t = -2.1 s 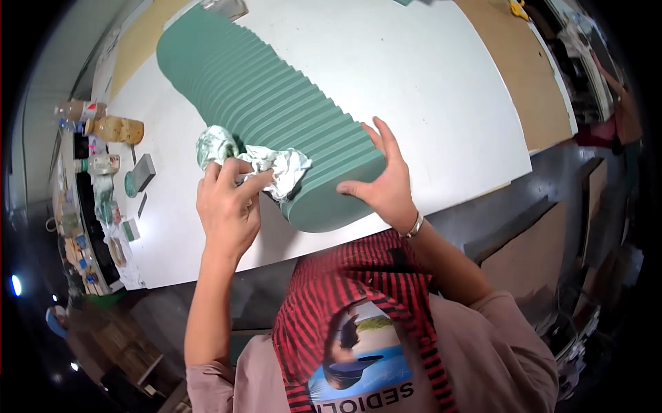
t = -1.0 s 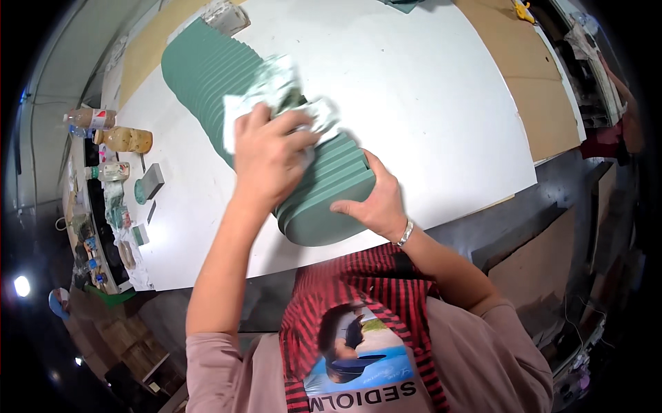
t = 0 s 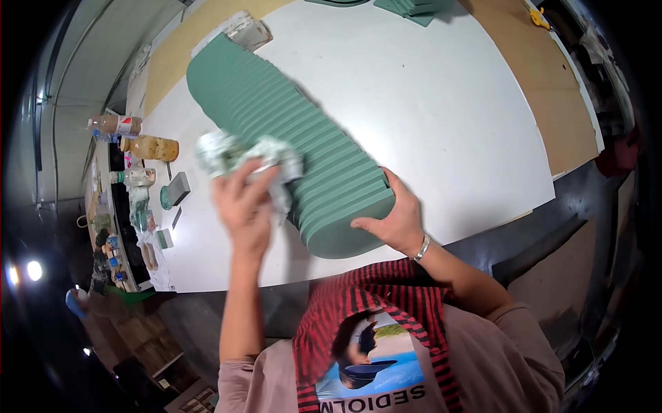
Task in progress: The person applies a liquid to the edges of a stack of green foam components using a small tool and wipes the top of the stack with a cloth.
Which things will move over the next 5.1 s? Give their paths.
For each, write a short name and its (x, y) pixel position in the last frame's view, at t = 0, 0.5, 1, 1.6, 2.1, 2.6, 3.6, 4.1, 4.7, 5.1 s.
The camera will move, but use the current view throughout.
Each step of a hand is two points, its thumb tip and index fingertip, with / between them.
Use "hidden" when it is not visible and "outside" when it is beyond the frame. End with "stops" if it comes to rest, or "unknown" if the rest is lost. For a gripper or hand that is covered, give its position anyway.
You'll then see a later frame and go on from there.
crumpled white cloth with green stains: (251, 162) (269, 124) (261, 89) (264, 67) (262, 70) (244, 84) (218, 52) (221, 54) (189, 62) (193, 54)
left hand: (266, 202)/(281, 177) (276, 171)/(286, 145) (267, 116)/(279, 100) (278, 85)/(289, 75) (265, 95)/(272, 84) (250, 120)/(255, 100) (220, 68)/(227, 57) (223, 65)/(227, 59) (197, 69)/(202, 60) (198, 67)/(208, 57)
right hand: (353, 222)/(378, 167) (359, 224)/(383, 169) (318, 220)/(314, 180) (319, 215)/(316, 185) (318, 215)/(313, 185) (320, 214)/(315, 185) (313, 214)/(323, 193) (315, 214)/(322, 192) (320, 215)/(323, 199) (321, 216)/(324, 200)

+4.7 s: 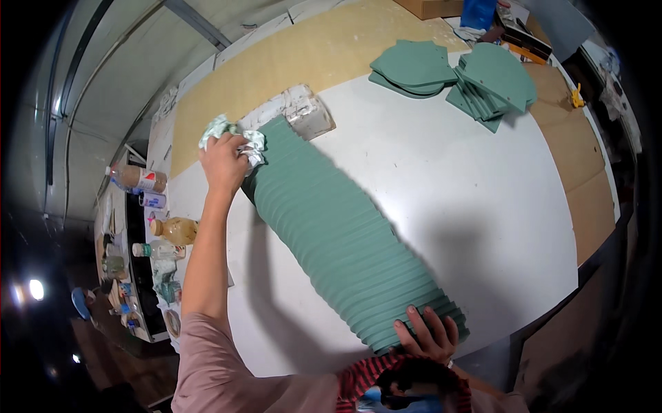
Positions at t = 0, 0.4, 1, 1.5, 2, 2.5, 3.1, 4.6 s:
crumpled white cloth with green stains: (234, 141) (239, 131) (256, 103) (248, 111) (245, 142) (246, 158) (348, 140) (278, 182)
left hand: (244, 152)/(249, 140) (244, 149)/(257, 137) (263, 122)/(269, 114) (254, 134)/(257, 127) (247, 164)/(247, 151) (247, 178)/(253, 161) (364, 148)/(376, 133) (292, 191)/(291, 187)

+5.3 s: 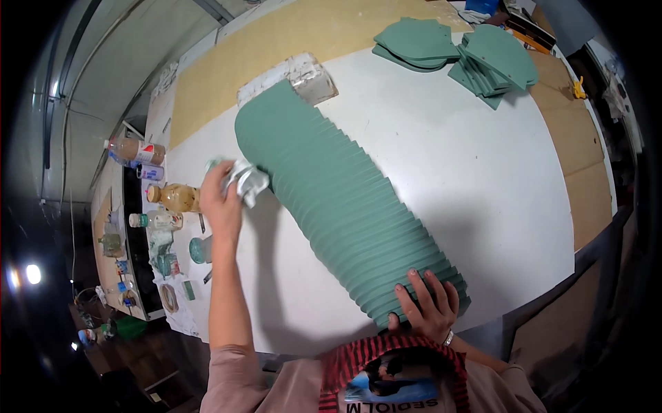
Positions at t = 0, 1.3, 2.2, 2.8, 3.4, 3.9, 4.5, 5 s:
crumpled white cloth with green stains: (240, 180) (289, 213) (271, 149) (277, 156) (284, 170) (246, 171) (276, 183) (279, 188)
left hand: (237, 181)/(237, 167) (292, 229)/(290, 221) (291, 159)/(277, 140) (280, 164)/(271, 161) (287, 177)/(280, 172) (243, 180)/(236, 154) (288, 214)/(290, 184) (293, 182)/(283, 190)
right hand: (397, 313)/(400, 291) (401, 311)/(406, 285) (421, 298)/(419, 271) (409, 295)/(414, 270) (424, 293)/(422, 265) (410, 306)/(411, 279) stops

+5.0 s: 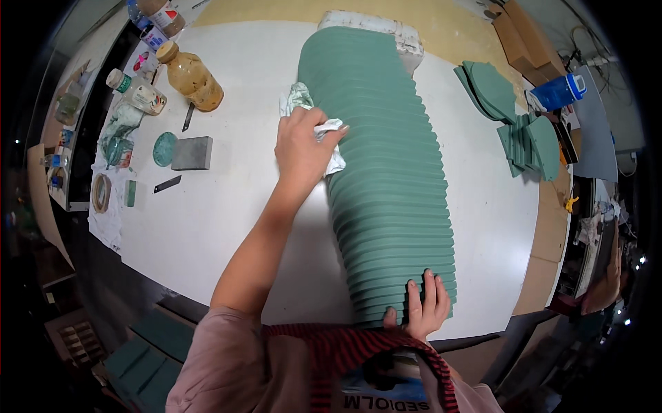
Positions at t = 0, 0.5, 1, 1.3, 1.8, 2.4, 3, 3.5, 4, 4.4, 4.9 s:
crumpled white cloth with green stains: (313, 126) (297, 240) (255, 241) (241, 245) stops
small green-tipped applicator tool: (101, 193) (101, 193) (101, 193) (101, 193) (150, 179) (301, 154) (321, 157) (316, 164) (316, 169) (321, 166) (347, 153)
left hand: (339, 130)/(323, 131) (300, 249)/(298, 220) (217, 229)/(230, 212) (149, 179)/(154, 173) (113, 159)/(112, 157) (279, 160)/(281, 155) (302, 159)/(299, 157) (295, 164)/(293, 163) (298, 169)/(295, 166) (299, 166)/(299, 164) (323, 149)/(323, 148)
right hand: (394, 306)/(413, 282) (397, 300)/(414, 275) (408, 299)/(424, 272) (414, 302)/(432, 273) (410, 303)/(428, 277) (399, 311)/(416, 285) stops

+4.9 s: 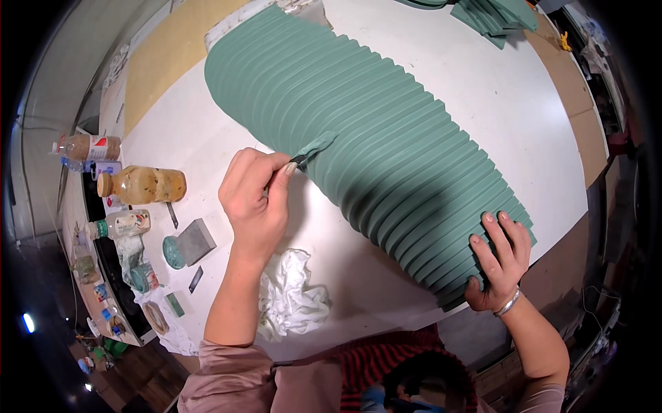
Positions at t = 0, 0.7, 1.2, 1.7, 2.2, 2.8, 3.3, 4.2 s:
small green-tipped applicator tool: (311, 150) (330, 156) (329, 149) (328, 150) (285, 143) (270, 138) (269, 140) (263, 165)
left hand: (285, 164)/(285, 164) (298, 168)/(295, 167) (297, 161)/(293, 159) (294, 161)/(290, 159) (263, 161)/(261, 162) (253, 157)/(251, 157) (252, 156)/(249, 154) (253, 181)/(252, 179)

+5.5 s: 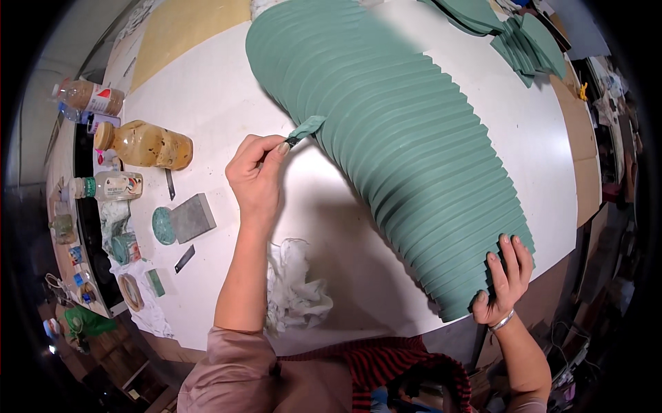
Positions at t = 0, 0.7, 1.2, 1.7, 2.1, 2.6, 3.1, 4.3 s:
small green-tipped applicator tool: (302, 131) (308, 125) (313, 112) (317, 104) (319, 104) (319, 127) (324, 119) (373, 154)
left hand: (285, 146)/(283, 143) (287, 140)/(285, 136) (288, 129)/(288, 125) (290, 121)/(291, 117) (290, 119)/(291, 113) (289, 141)/(289, 136) (293, 135)/(293, 129) (335, 163)/(342, 157)

